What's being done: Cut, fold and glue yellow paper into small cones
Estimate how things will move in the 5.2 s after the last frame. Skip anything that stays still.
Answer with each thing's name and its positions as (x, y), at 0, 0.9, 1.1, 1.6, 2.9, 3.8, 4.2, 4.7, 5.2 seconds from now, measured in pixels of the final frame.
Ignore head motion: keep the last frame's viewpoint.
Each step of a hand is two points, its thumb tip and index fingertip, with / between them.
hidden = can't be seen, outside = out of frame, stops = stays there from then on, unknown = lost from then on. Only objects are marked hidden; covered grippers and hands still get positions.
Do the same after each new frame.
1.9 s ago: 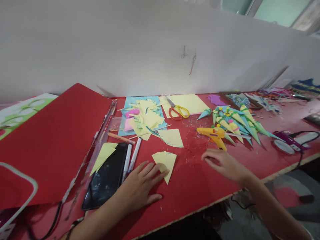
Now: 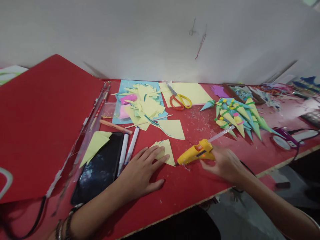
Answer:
yellow hot glue gun: (198, 151) (198, 151) (197, 150) (196, 147) (190, 136) (190, 135) (188, 133) (190, 137) (188, 132)
right hand: (203, 158)/(203, 154) (206, 157)/(205, 155) (205, 156)/(205, 155) (203, 153)/(203, 152) (197, 143)/(196, 141) (197, 143)/(196, 140) (195, 141)/(194, 138) (198, 145)/(196, 142) (194, 140)/(194, 138)

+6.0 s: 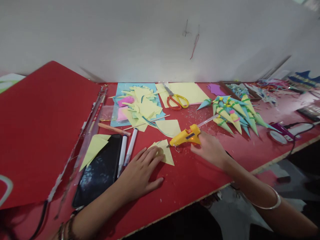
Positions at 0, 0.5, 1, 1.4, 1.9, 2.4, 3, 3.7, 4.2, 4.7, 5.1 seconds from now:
yellow hot glue gun: (188, 135) (210, 128) stops
folded yellow paper cone: (164, 151) (165, 151) (162, 151) (162, 151) (161, 148) (158, 150) (161, 151) (161, 147) (161, 145) (162, 147) (163, 155)
left hand: (162, 178)/(165, 159) (162, 175)/(164, 156) (153, 156)/(148, 142) (152, 153)/(152, 140) (148, 144)/(149, 134) (146, 144)/(146, 136) (147, 142)/(151, 140) (156, 151)/(156, 157) (148, 145)/(147, 153) (134, 139)/(144, 150) (161, 159)/(154, 174)
right hand: (193, 144)/(192, 140) (208, 138)/(209, 133) (222, 145)/(223, 141) (186, 149)/(181, 150) (181, 130)/(176, 129) (161, 147)/(161, 149) (159, 154)/(158, 154) (162, 150)/(166, 157) (166, 145)/(169, 163) (166, 145)/(172, 161) (160, 159)/(164, 161)

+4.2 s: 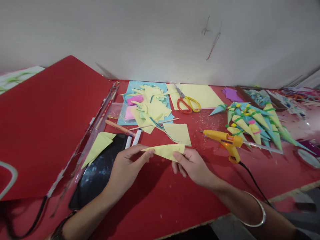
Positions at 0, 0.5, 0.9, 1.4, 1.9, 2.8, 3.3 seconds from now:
folded yellow paper cone: (167, 151) (168, 153) (168, 163) (169, 164) (171, 166) (165, 171) (168, 165)
left hand: (154, 150)/(152, 159) (139, 141)/(148, 155) (166, 168)/(156, 182) (166, 166)/(154, 180) (167, 167)/(155, 182) (168, 169)/(154, 178) (164, 166)/(153, 176)
right hand: (172, 152)/(174, 172) (173, 152)/(178, 171) (165, 167)/(169, 169) (170, 157)/(176, 169) (167, 161)/(174, 167) (166, 164)/(174, 180) (169, 157)/(177, 174)

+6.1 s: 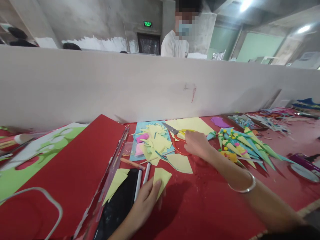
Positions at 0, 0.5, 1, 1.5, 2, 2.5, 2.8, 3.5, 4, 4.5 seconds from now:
folded yellow paper cone: (161, 181) (153, 146) (150, 141) (156, 145) (157, 145) (162, 150) (162, 152) (157, 150) (147, 136) (141, 146)
scissors with red and yellow handles: (179, 133) (190, 162) (188, 169) (188, 169) (188, 169) (188, 169) (188, 171) (185, 174) (182, 174) (182, 163)
left hand: (163, 178)/(164, 193) (154, 150)/(149, 160) (154, 141)/(148, 152) (162, 146)/(158, 156) (162, 145)/(157, 157) (163, 147)/(157, 162) (163, 149)/(156, 163) (164, 146)/(160, 157) (149, 133)/(148, 138) (150, 147)/(149, 144)
right hand: (185, 145)/(184, 141) (186, 176)/(185, 178) (185, 188)/(182, 171) (187, 187)/(187, 177) (191, 186)/(192, 180) (188, 187)/(189, 177) (189, 187)/(191, 179) (179, 190)/(191, 182) (179, 184)/(190, 180) (179, 172)/(189, 173)

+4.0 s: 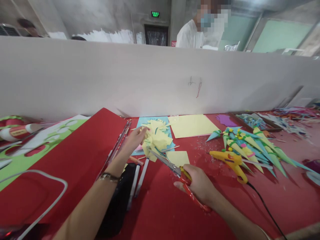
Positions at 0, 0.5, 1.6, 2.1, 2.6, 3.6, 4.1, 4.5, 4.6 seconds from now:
folded yellow paper cone: (146, 131) (138, 141) (150, 174) (154, 181) (160, 194) (161, 187) (136, 168) (124, 178) (124, 178)
scissors with red and yellow handles: (179, 173) (179, 162) (186, 132) (188, 135) stops
fan-shaped yellow paper piece: (179, 158) (179, 158) (179, 158) (179, 158) (179, 158) (179, 158) (180, 162) (186, 187) (186, 187)
left hand: (148, 128)/(147, 134) (147, 144)/(147, 140) (160, 181)/(154, 180) (162, 187)/(160, 183) (159, 198)/(164, 190) (156, 190)/(160, 187) (133, 174)/(133, 172) (122, 181)/(123, 184) (124, 181)/(124, 181)
right hand: (175, 183)/(187, 180) (176, 171)/(186, 173) (180, 134)/(183, 132) (156, 194)/(148, 183) unknown

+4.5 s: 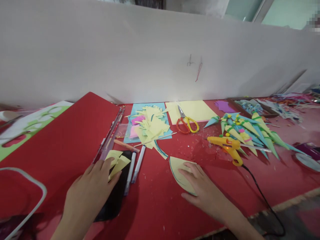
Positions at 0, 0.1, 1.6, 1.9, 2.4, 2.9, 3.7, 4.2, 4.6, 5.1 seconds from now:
fan-shaped yellow paper piece: (182, 172) (182, 172) (175, 168) (172, 189) (174, 190) (173, 181) stops
left hand: (115, 169)/(117, 172) (117, 169)/(118, 169) (169, 178)/(170, 177) (165, 186)/(174, 180) (161, 204)/(171, 197) (168, 194)/(169, 197) (170, 195)/(169, 198) (169, 193)/(166, 200) (169, 193)/(166, 200) (169, 193)/(168, 196)
right hand: (186, 192)/(178, 173) (188, 188)/(179, 173) (183, 173)/(179, 170) (184, 183)/(179, 183) (188, 195)/(186, 194) (188, 189)/(187, 192) (191, 189)/(191, 194) (190, 187)/(190, 190) (191, 185)/(190, 188) (185, 189)/(186, 189)

